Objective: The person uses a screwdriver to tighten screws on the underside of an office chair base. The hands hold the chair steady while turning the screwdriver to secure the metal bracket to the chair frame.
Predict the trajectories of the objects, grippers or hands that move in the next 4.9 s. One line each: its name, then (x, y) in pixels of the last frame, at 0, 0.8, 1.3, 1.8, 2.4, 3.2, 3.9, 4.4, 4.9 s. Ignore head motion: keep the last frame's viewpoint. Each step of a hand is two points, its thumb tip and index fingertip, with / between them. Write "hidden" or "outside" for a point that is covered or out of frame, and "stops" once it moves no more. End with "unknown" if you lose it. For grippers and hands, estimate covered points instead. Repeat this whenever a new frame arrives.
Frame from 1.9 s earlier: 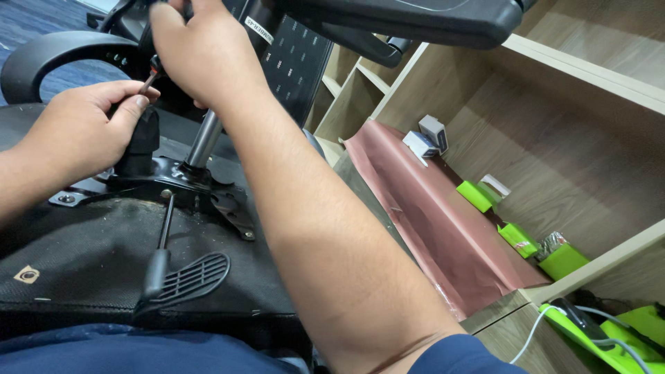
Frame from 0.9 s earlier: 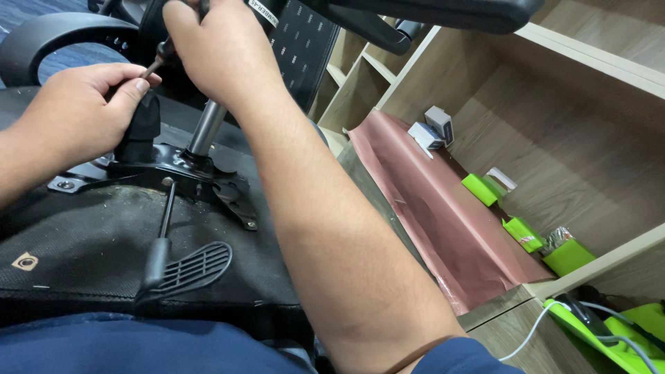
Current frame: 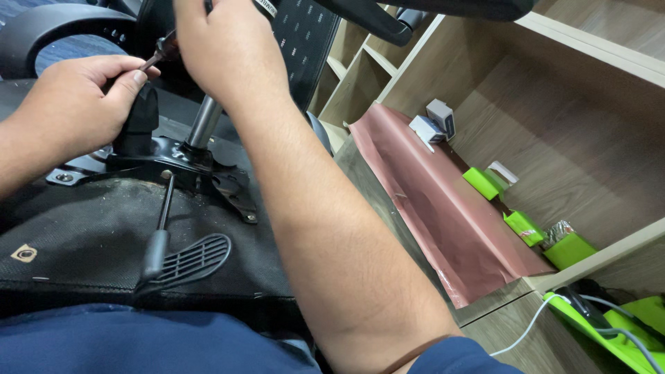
right hand: outside/(196, 8) (180, 2)/(189, 3) outside/(188, 8) outside/(186, 9) outside/(187, 16) outside/(193, 19) (182, 14)/outside (192, 2)/(197, 10) (180, 17)/(196, 11)

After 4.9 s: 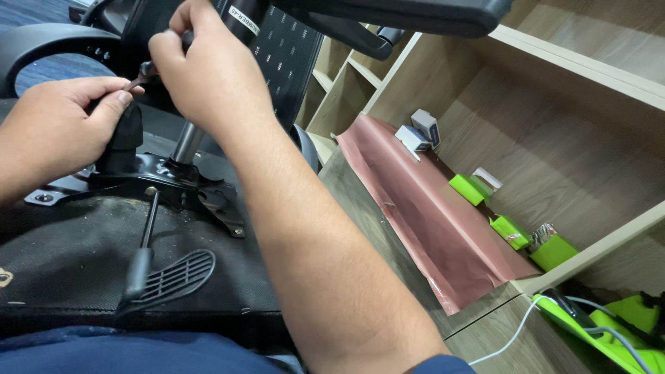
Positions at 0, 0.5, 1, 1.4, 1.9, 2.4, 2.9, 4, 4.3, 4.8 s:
right hand: (161, 35)/(177, 29) (167, 32)/(175, 18) (158, 38)/(176, 27) (163, 23)/(179, 24) (185, 40)/outside (176, 48)/(189, 22) (172, 36)/(184, 45) (171, 34)/(176, 36) (173, 20)/(180, 56) (159, 21)/(178, 47)

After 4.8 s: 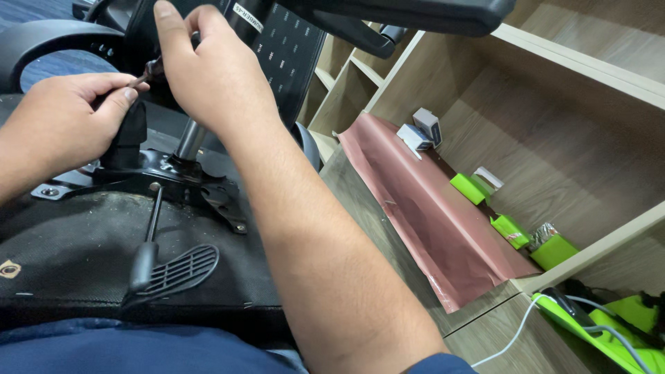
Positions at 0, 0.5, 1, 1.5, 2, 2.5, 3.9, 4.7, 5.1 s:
red and black screwdriver: (155, 69) (153, 69) (163, 69) (165, 77) (165, 82) (166, 82) (167, 76) (154, 74) (153, 74)
left hand: (125, 101)/(135, 95) (130, 99)/(137, 91) (141, 89)/(146, 79) (127, 98)/(137, 90) (132, 91)/(140, 82) (133, 102)/(139, 89) (136, 104)/(140, 90) (139, 96)/(143, 82) (133, 100)/(139, 89)
right hand: (168, 14)/(186, 41) (173, 39)/(183, 35) (187, 26)/(191, 44) (194, 49)/(195, 46) (195, 47)/(196, 50) (188, 63)/(222, 48) (190, 54)/(204, 26) (174, 47)/(179, 38) (177, 40)/(182, 26)

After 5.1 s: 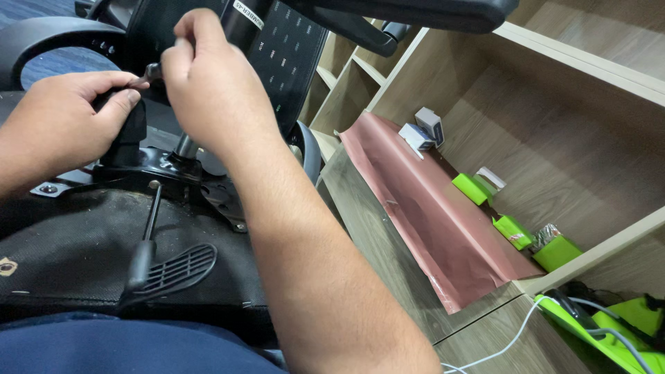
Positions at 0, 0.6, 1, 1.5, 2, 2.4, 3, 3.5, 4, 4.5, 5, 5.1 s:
red and black screwdriver: (154, 73) (162, 73) (162, 75) (166, 77) (167, 79) (168, 81) (177, 121) (282, 172) (267, 188) (252, 182) stops
left hand: (134, 99)/(140, 88) (139, 98)/(144, 87) (141, 97)/(145, 81) (140, 98)/(140, 82) (136, 98)/(141, 85) (141, 99)/(147, 85) (140, 110)/(146, 96) (182, 127)/(191, 111) (196, 154)/(200, 172) (236, 183)/(236, 170) (235, 190)/(231, 194) (235, 192)/(232, 195)
right hand: (178, 39)/(183, 25) (181, 45)/(206, 31) (186, 52)/(203, 38) (189, 29)/(195, 44) (186, 42)/(194, 44) (189, 40)/(196, 47) (192, 126)/(208, 125) (322, 167)/(311, 175) (309, 172)/(304, 178) (292, 164)/(285, 169) (293, 169)/(287, 177) (291, 170)/(289, 175)

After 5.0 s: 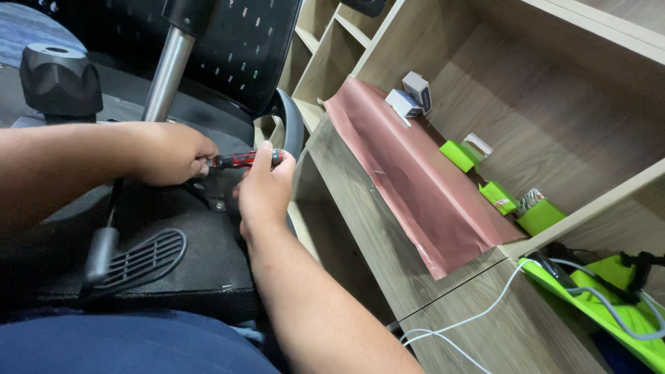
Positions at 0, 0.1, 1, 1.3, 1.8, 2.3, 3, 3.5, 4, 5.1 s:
right hand: (267, 144)/(261, 154) (265, 146)/(263, 151) (261, 154)/(268, 146) (252, 141)/(259, 152) (253, 146)/(264, 149) (251, 151)/(264, 139) (255, 144)/(257, 153) (253, 148)/(258, 154) (252, 151)/(265, 140) (249, 135)/(257, 145)

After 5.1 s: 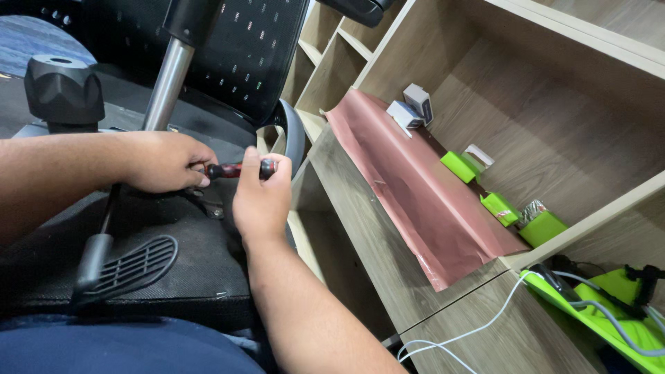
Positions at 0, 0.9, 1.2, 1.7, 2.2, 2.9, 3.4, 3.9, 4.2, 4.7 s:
right hand: (251, 143)/(259, 153) (255, 164)/(264, 155) (255, 158)/(257, 160) (250, 158)/(262, 151) (250, 162)/(265, 148) (242, 158)/(257, 154) (250, 162)/(263, 149) stops

